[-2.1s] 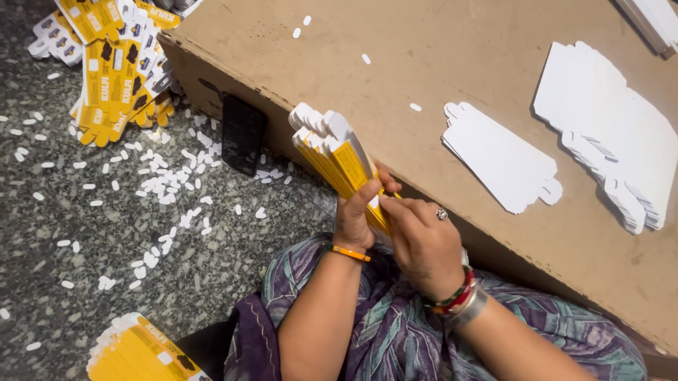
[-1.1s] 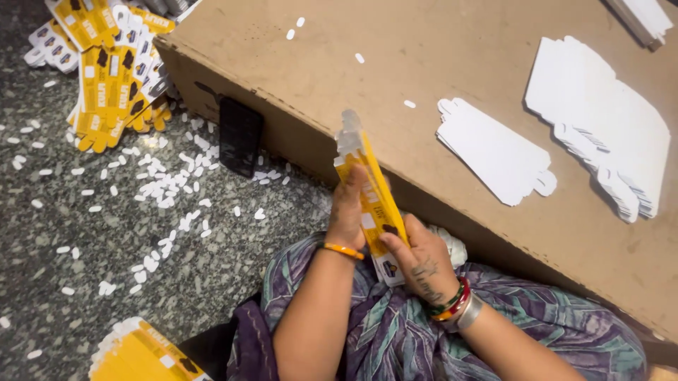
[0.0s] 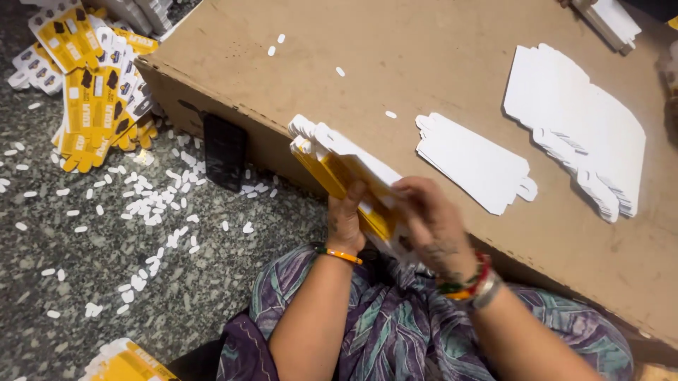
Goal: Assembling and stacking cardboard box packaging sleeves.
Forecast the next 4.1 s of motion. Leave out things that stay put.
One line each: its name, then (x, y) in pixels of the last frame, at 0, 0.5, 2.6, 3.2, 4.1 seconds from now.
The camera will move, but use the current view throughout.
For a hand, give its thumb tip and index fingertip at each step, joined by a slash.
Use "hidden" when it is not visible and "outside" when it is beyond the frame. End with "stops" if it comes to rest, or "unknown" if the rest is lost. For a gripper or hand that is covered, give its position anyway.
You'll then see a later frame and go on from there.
bundle of folded yellow sleeves: (350, 190) (340, 196) (446, 273) (440, 270) (438, 274)
black smartphone: (225, 151) (225, 151) (237, 130) (232, 142) (232, 137)
white and yellow sleeve blank: (360, 169) (347, 179) hidden hidden hidden
left hand: (361, 184)/(356, 164) (353, 193)/(352, 163) (255, 160)/(207, 130) (258, 196)/(218, 170) (249, 163)/(202, 138)
right hand: (405, 203)/(407, 179) (371, 220)/(390, 188) (477, 310)/(465, 303) (478, 314)/(471, 293) (476, 323)/(469, 301)

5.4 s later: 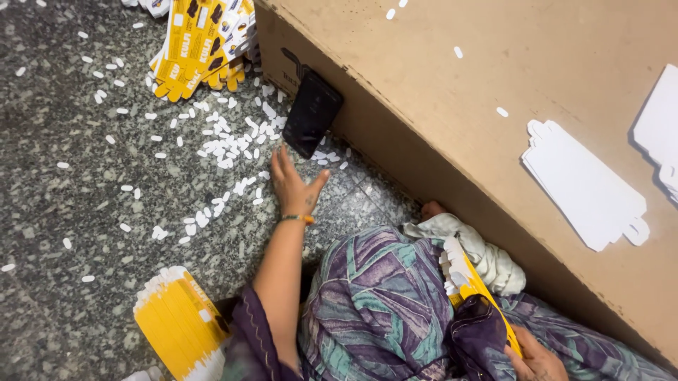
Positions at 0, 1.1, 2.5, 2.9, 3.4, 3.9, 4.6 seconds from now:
bundle of folded yellow sleeves: (475, 291) outside outside outside outside outside outside
left hand: (331, 176)/(285, 146) (292, 273)/(275, 262) outside outside outside outside outside
right hand: (506, 348)/(503, 328) outside outside outside outside outside outside

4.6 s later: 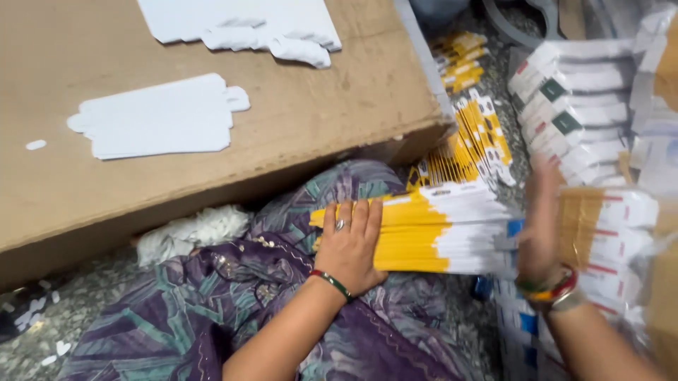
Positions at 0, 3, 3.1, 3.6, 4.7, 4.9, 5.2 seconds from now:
bundle of folded yellow sleeves: (413, 231) (505, 133) (517, 134) hidden hidden hidden hidden
bundle of folded yellow sleeves: hidden hidden hidden hidden (82, 234) (71, 242) (67, 248)
right hand: (522, 224)/(533, 163) (474, 142)/(507, 113) (472, 111)/(498, 82) (185, 169)/(167, 131) (128, 238)/(114, 226) (116, 244)/(90, 199) (136, 265)/(93, 252)

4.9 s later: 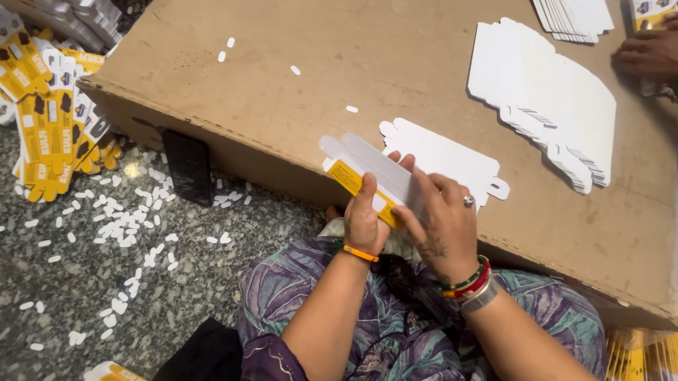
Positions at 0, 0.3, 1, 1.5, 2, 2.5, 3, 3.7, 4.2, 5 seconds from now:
bundle of folded yellow sleeves: (369, 182) (358, 183) (369, 206) (382, 204) (377, 196) (369, 193) (349, 186) (372, 208) (377, 206) (356, 193)
white and yellow sleeve blank: (443, 162) (443, 162) (436, 164) (423, 152) (382, 165) (376, 170) hidden hidden hidden hidden
white and yellow sleeve blank: hidden hidden hidden hidden (425, 162) (425, 162) (425, 162) (430, 152) (427, 141) (350, 179)
left hand: (363, 174)/(392, 154) (355, 178)/(382, 162) (358, 180)/(370, 165) (374, 178)/(382, 165) (376, 173)/(387, 162) (364, 171)/(382, 154) (361, 172)/(361, 166) (357, 166)/(370, 166) stops
right hand: (403, 208)/(431, 171) (390, 229)/(383, 202) (438, 195)/(437, 176) (453, 174)/(440, 165) (428, 192)/(419, 180) (399, 199)/(408, 166) (397, 235)/(387, 205) (446, 177)/(442, 167) (461, 160)/(453, 147) (391, 218)/(389, 196)

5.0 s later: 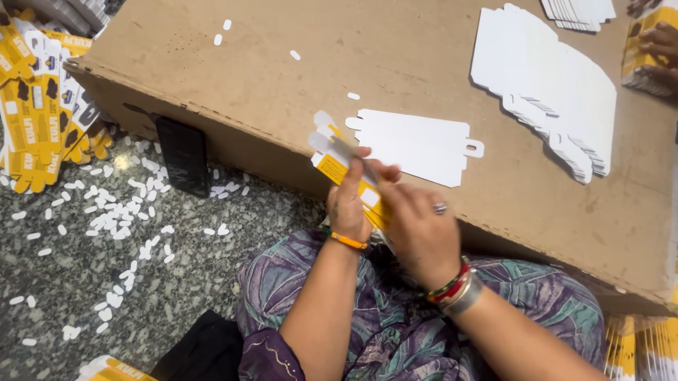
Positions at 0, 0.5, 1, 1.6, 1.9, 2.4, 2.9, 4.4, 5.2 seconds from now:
bundle of folded yellow sleeves: (355, 182) (372, 206) (370, 198) (368, 197) (365, 194) (362, 189) (354, 201) (334, 175) (462, 133)
white and yellow sleeve blank: (413, 146) (415, 146) (490, 99) (368, 163) (370, 173) (369, 173) hidden hidden hidden
white and yellow sleeve blank: hidden hidden hidden (437, 147) (437, 147) (437, 147) (437, 147) (334, 163) hidden
left hand: (351, 162)/(367, 151) (353, 163)/(359, 159) (363, 159)/(359, 162) (370, 173)/(365, 161) (371, 170)/(367, 153) (354, 161)/(368, 143) (343, 167)/(362, 169) (341, 167)/(354, 156) (467, 159)/(475, 134)
right hand: (391, 209)/(389, 186) (420, 179)/(423, 151) (495, 126)/(497, 126) (422, 189)/(408, 171) (386, 199)/(398, 174) (381, 213)/(410, 169) (397, 220)/(404, 212) (377, 210)/(376, 194) (580, 193)/(584, 187)

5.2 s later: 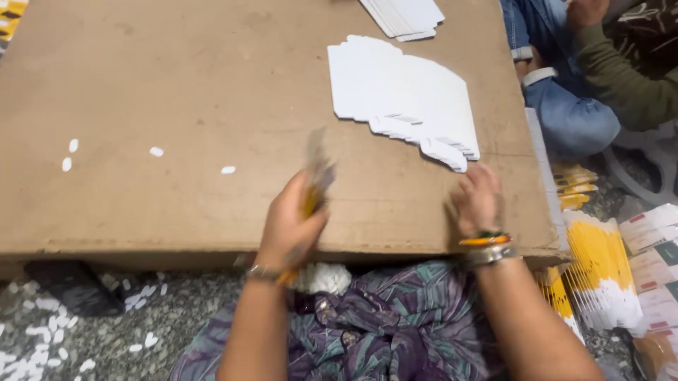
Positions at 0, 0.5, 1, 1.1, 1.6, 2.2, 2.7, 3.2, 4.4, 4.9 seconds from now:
bundle of folded yellow sleeves: (315, 182) (333, 153) (338, 159) (338, 157) (342, 165) (335, 229) (252, 270) (252, 256) (256, 275) (232, 264)
stack of flat white sleeve blanks: (367, 83) (367, 83) (369, 89) (369, 88) (342, 81) (316, 165) (312, 170) stops
white and yellow sleeve blank: hidden hidden hidden hidden hidden hidden (321, 201) (254, 241) hidden hidden
white and yellow sleeve blank: hidden hidden hidden hidden hidden hidden hidden (303, 207) (320, 192) (240, 241)
left hand: (326, 206)/(329, 177) (360, 155)/(369, 121) (362, 156)/(368, 125) (362, 157)/(369, 125) (368, 164)/(373, 127) (360, 223)/(364, 193) (223, 253)/(231, 219) (233, 239)/(241, 211) (221, 244)/(228, 240) (237, 249)/(235, 224)
right hand: (458, 181)/(460, 174) (465, 171)/(459, 180) (403, 91)/(423, 95) (395, 87)/(412, 97) (365, 85)/(365, 57) (333, 148)/(322, 129) (348, 218)/(328, 190) (291, 242)/(274, 224) (352, 206)/(341, 199) (261, 258)/(257, 242)

